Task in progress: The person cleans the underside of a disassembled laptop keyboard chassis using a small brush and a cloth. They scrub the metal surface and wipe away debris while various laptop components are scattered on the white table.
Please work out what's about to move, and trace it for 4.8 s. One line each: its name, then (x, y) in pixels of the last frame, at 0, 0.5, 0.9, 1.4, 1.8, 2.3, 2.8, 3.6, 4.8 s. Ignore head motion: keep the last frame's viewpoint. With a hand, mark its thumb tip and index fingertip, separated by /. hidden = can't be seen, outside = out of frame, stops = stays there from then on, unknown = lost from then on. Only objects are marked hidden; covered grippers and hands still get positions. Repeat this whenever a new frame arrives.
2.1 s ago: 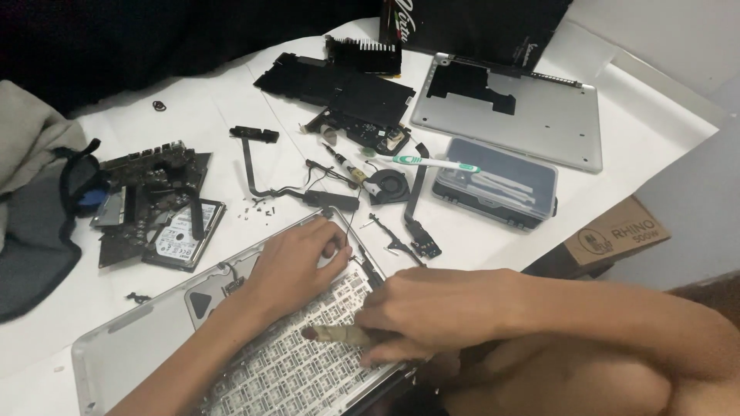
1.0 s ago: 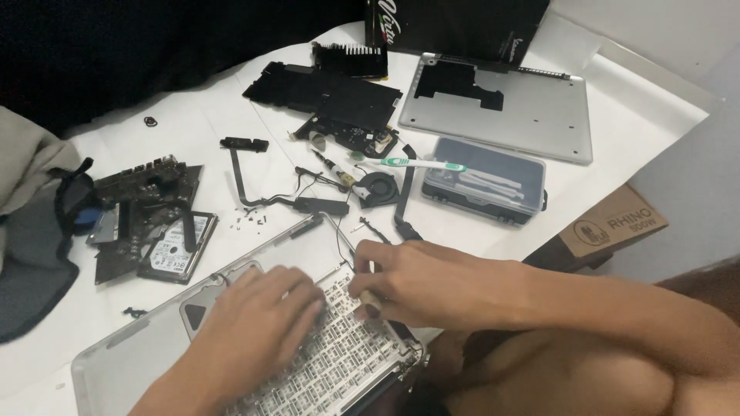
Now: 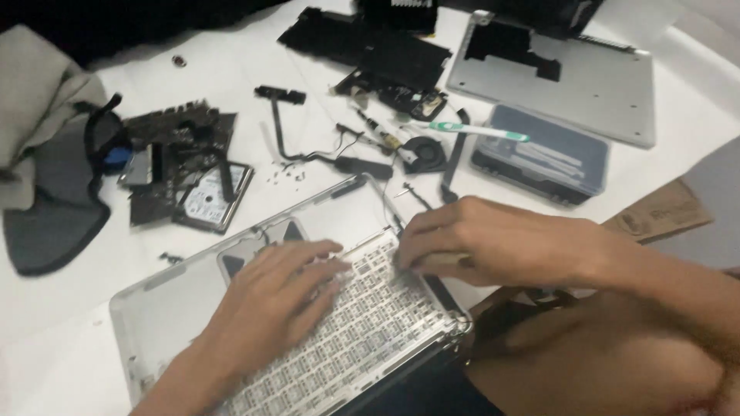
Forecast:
small wooden-handled paintbrush: (430, 262) (380, 272) (386, 268) (374, 260) (390, 240) (396, 258) (401, 294) (399, 294) (337, 278)
left hand: (342, 296)/(354, 268) (326, 279)/(333, 264) (327, 281)/(335, 264) (329, 283)/(336, 263) (329, 284)/(335, 265) (330, 283)/(336, 263) (336, 288)/(341, 270) (362, 338)/(362, 311) (267, 295)/(269, 300)
right hand: (409, 279)/(392, 277) (372, 289)/(346, 282) (391, 266)/(356, 274) (362, 282)/(342, 280) (380, 273)/(398, 267) (386, 283)/(403, 283) (380, 329)/(374, 324) (390, 311)/(399, 319) (327, 292)/(308, 292)

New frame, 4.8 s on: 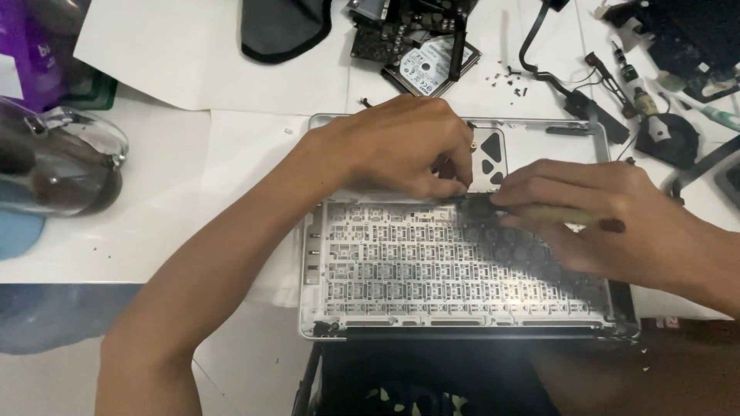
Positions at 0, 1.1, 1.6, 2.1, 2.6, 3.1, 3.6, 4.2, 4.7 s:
small wooden-handled paintbrush: (541, 215) (454, 226) (463, 269) (398, 265) (376, 329) (400, 268) (403, 277) (489, 282) (689, 253)
left hand: (460, 191)/(454, 198) (462, 169)/(486, 180) (448, 166)/(484, 176) (451, 167)/(478, 175) (454, 169)/(476, 166) (438, 171)/(478, 181) (441, 170)/(477, 185) (449, 183)/(480, 185) (511, 227)/(528, 220)
right hand: (517, 221)/(498, 211) (444, 230)/(429, 209) (440, 295)/(413, 269) (376, 279)/(350, 274) (343, 342)/(319, 343) (356, 317)/(364, 294) (363, 316)/(386, 324) (455, 310)/(481, 314) (641, 254)/(642, 261)

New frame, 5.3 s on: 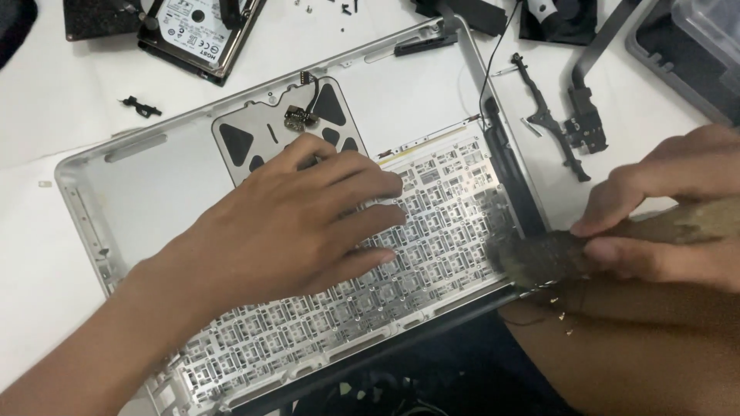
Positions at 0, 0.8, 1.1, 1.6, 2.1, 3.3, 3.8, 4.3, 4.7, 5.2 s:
small wooden-handled paintbrush: (630, 237) (594, 136) (592, 157) (590, 218) (557, 280) (494, 288) (498, 285) (480, 329) (482, 168) (471, 172)
left hand: (393, 264)/(400, 223) (388, 266)/(396, 225) (388, 265)/(395, 223) (389, 266)/(397, 222) (359, 192)/(366, 147) (359, 187)/(370, 145) (364, 184)/(367, 145) (360, 176)/(356, 152) (362, 170)/(362, 150) (366, 155)/(354, 138)
right hand: (584, 243)/(582, 234) (541, 164)/(546, 145) (555, 171)/(558, 160) (547, 221)/(551, 217) (496, 276)/(490, 271) (449, 275)/(453, 270) (438, 300)/(426, 279) (418, 332)/(411, 320) (437, 190)/(435, 172) (440, 197)/(421, 174)

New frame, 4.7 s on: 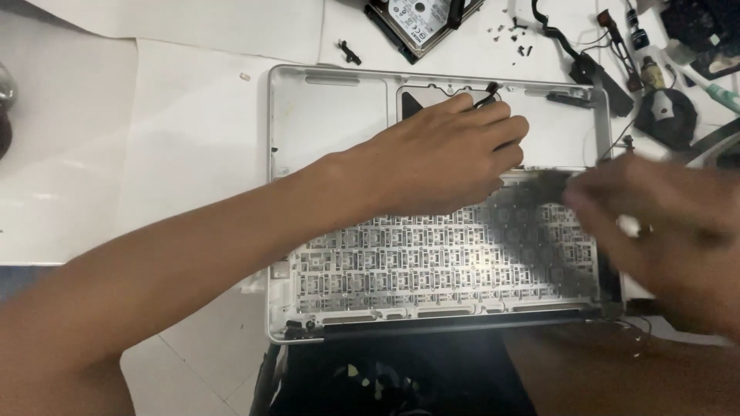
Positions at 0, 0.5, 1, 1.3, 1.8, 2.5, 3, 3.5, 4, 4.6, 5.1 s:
small wooden-handled paintbrush: (613, 210) (600, 211) (529, 274) (555, 235) (534, 225) (488, 300) (482, 204) (402, 320) (421, 266) (410, 302) (435, 293)
left hand: (494, 180)/(497, 165) (511, 168)/(496, 153) (505, 165)/(492, 161) (507, 163)/(492, 162) (507, 150)/(487, 160) (493, 134)/(482, 154) (464, 133)/(468, 141) (492, 128)/(491, 150) (488, 130)/(489, 153) stops
right hand: (564, 215)/(564, 202) (560, 223)/(550, 199) (498, 270)/(495, 247) (507, 248)/(497, 234) (491, 236)/(481, 222) (425, 311)/(411, 299) (428, 220)/(414, 221) (373, 310)/(354, 304) (363, 277)/(343, 260) (372, 302)/(332, 288) (392, 299)/(348, 282)

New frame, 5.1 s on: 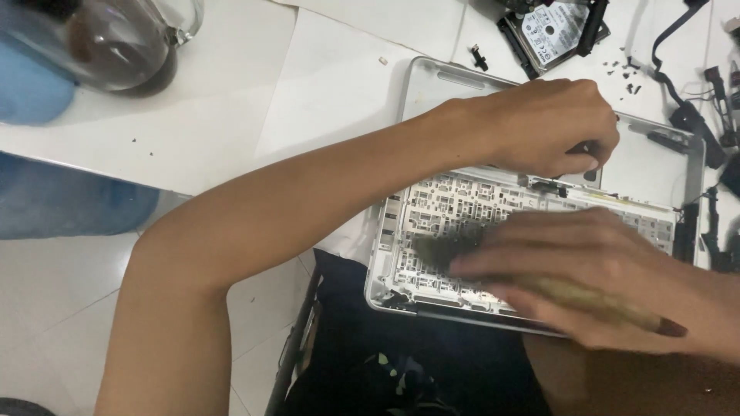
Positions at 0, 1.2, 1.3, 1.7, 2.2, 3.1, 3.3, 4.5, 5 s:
small wooden-handled paintbrush: (546, 288) (575, 284) (571, 335) (614, 322) (616, 267) (630, 269) (655, 289) (667, 301) (677, 336)
right hand: (495, 286)/(455, 264) (538, 278)/(501, 274) (527, 321)/(494, 324) (554, 310)/(513, 315) (570, 277)/(539, 267) (593, 256)/(570, 246) (601, 276)/(573, 293) (616, 276)/(587, 284) (604, 319)/(586, 328)

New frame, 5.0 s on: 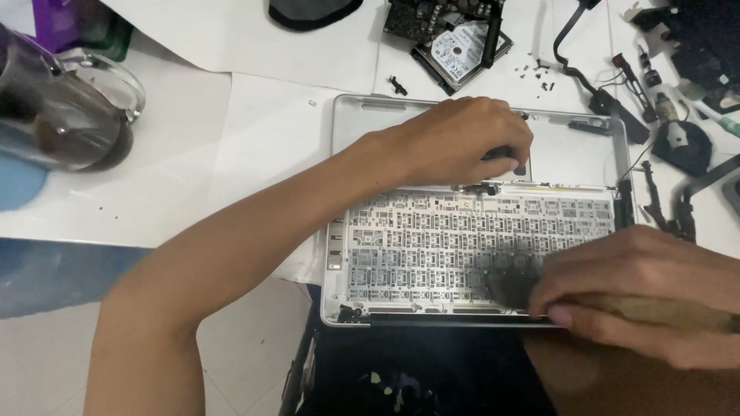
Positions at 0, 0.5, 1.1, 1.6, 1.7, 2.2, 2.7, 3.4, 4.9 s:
small wooden-handled paintbrush: (613, 305) (609, 247) (613, 246) (629, 285) (639, 253) (641, 300) (658, 309) (669, 267) (667, 253)
left hand: (513, 163)/(513, 173) (514, 163)/(512, 172) (518, 164)/(515, 172) (525, 193)/(524, 178) stops
right hand: (547, 299)/(537, 311) (564, 255)/(547, 254) (572, 255)/(550, 249) (586, 274)/(567, 276) (582, 255)/(563, 242) (600, 286)/(582, 294) (612, 301)/(606, 314) (634, 283)/(611, 265) (636, 264)/(615, 234)

